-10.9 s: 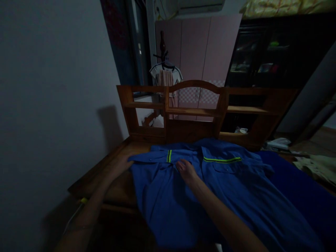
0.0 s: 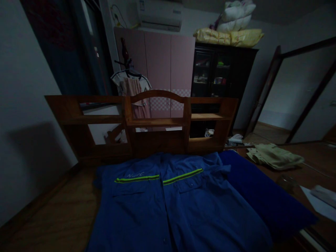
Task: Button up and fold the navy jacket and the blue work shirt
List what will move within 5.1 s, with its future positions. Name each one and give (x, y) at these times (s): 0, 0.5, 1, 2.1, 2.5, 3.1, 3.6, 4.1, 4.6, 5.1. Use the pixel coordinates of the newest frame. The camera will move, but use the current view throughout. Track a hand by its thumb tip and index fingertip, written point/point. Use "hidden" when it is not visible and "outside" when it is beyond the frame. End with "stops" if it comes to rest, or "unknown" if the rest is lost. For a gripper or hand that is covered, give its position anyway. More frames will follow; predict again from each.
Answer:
blue work shirt with neon stripes: (171, 207) (171, 207) (170, 202) (170, 199) (167, 196) (170, 199) (170, 201) (169, 204) stops

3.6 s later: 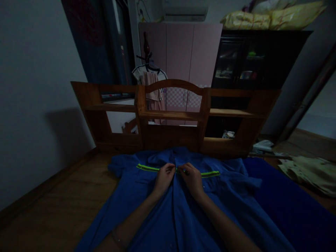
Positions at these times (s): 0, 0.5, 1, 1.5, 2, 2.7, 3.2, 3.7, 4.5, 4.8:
blue work shirt with neon stripes: (176, 204) (174, 207) (174, 207) (174, 208) (174, 208) (174, 210) (174, 211) (174, 213) stops
left hand: (176, 168)/(177, 167) (175, 168)/(173, 166) (174, 170)/(171, 167) (175, 169)/(172, 166) (175, 170)/(172, 166) (177, 173)/(177, 168) (179, 174)/(176, 171) (177, 174)/(178, 172) (177, 170)/(177, 169) (176, 169)/(176, 171)

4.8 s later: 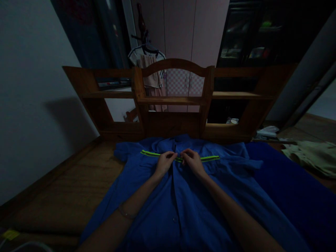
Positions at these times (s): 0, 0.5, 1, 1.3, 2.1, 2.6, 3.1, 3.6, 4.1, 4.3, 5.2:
blue work shirt with neon stripes: (176, 193) (177, 192) (175, 190) (176, 188) (181, 184) (182, 183) (183, 187) stops
left hand: (177, 154)/(178, 155) (178, 157)/(177, 153) (137, 152)/(135, 145) (135, 143)/(134, 144) (150, 139)/(148, 134) (178, 159)/(181, 158) (182, 159)/(182, 159) (180, 156)/(181, 157) (182, 156)/(183, 157) (182, 154)/(182, 156) (177, 159)/(180, 158)
right hand: (182, 153)/(181, 155) (181, 156)/(180, 154) (215, 148)/(217, 140) (219, 141)/(217, 138) (206, 143)/(204, 139) (191, 162)/(185, 162) (193, 159)/(189, 155) (189, 161)/(184, 158) (189, 161)/(182, 158) (187, 160)/(182, 156) (184, 161)/(180, 159)

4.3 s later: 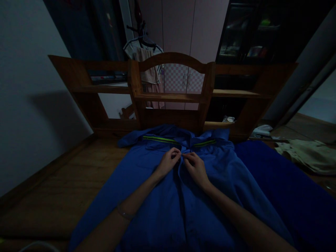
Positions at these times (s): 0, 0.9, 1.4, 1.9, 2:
left hand: (181, 153)/(182, 155) (176, 158)/(179, 156) (178, 160)/(179, 157) (180, 157)/(179, 159) (179, 158)/(178, 156)

